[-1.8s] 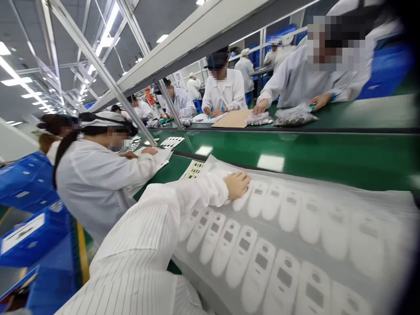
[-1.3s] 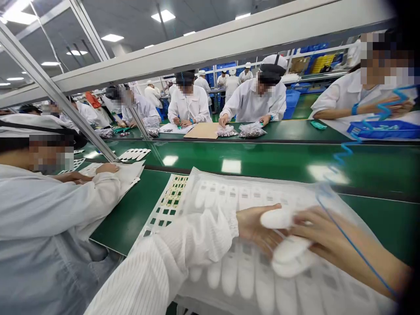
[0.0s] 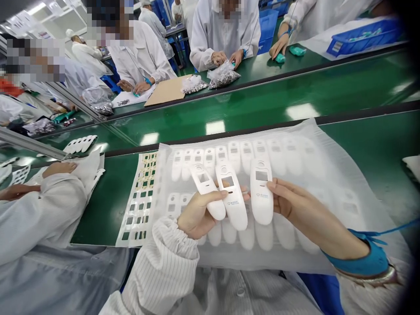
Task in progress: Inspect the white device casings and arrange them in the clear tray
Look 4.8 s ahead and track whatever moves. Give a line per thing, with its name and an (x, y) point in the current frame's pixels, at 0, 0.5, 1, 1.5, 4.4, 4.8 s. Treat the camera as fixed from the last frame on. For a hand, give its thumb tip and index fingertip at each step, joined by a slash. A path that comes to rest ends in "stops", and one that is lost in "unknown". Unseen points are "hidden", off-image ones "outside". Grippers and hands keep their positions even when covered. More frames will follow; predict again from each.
white device casing: (209, 192) (208, 190) (214, 192) (216, 197) hidden (157, 152)
white device casing: (232, 196) (233, 197) (238, 190) (275, 183) (170, 164) (172, 164)
white device casing: (261, 191) (263, 190) (267, 198) (293, 188) (186, 164) (184, 164)
left hand: (232, 191)/(235, 186) (231, 196)/(236, 175) (238, 194)/(240, 176) (233, 223)/(252, 185) unknown
right hand: (267, 181)/(252, 186) (264, 186)/(252, 180) (254, 198)/(243, 188) (279, 195)/(271, 186) (180, 158)/(182, 164) (184, 159)/(187, 157)

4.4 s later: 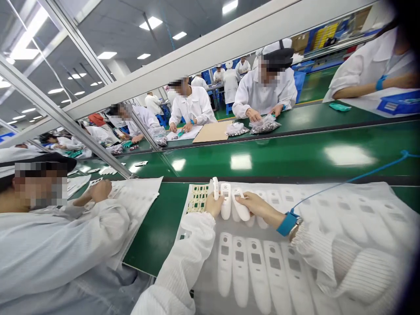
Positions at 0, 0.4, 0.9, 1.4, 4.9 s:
white device casing: hidden (215, 187) (283, 206) (369, 224) hidden
right hand: (235, 197)/(236, 202) (239, 198)/(241, 196) (298, 224)/(288, 228) (391, 232)/(395, 263) outside

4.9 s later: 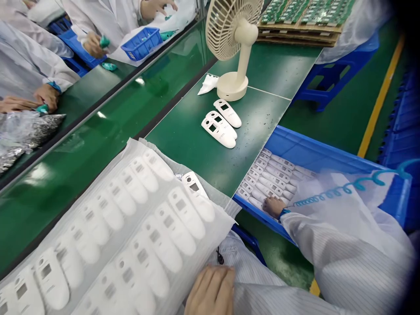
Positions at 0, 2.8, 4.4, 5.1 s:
white device casing: hidden (89, 311) outside outside
white device casing: hidden hidden (72, 303) outside
white device casing: hidden outside (118, 258) (67, 293)
left hand: (223, 283)/(234, 271) outside outside/(70, 309) outside/(63, 308)
right hand: (263, 206)/(265, 202) (123, 256)/(116, 276) (120, 246)/(138, 237) outside

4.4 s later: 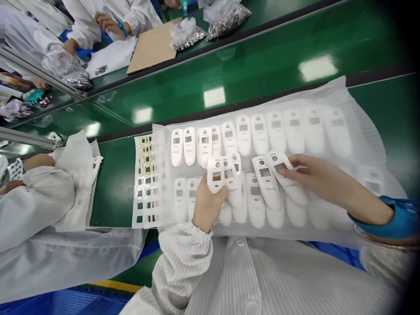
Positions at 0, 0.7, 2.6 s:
white device casing: (216, 174) (230, 189) (201, 141)
white device casing: (231, 172) (248, 191) (230, 136)
left hand: (228, 186)/(225, 173) (234, 180)/(249, 174) (218, 160)/(213, 141)
right hand: (277, 168)/(280, 171) (247, 192)/(236, 192) (224, 103)/(240, 119)

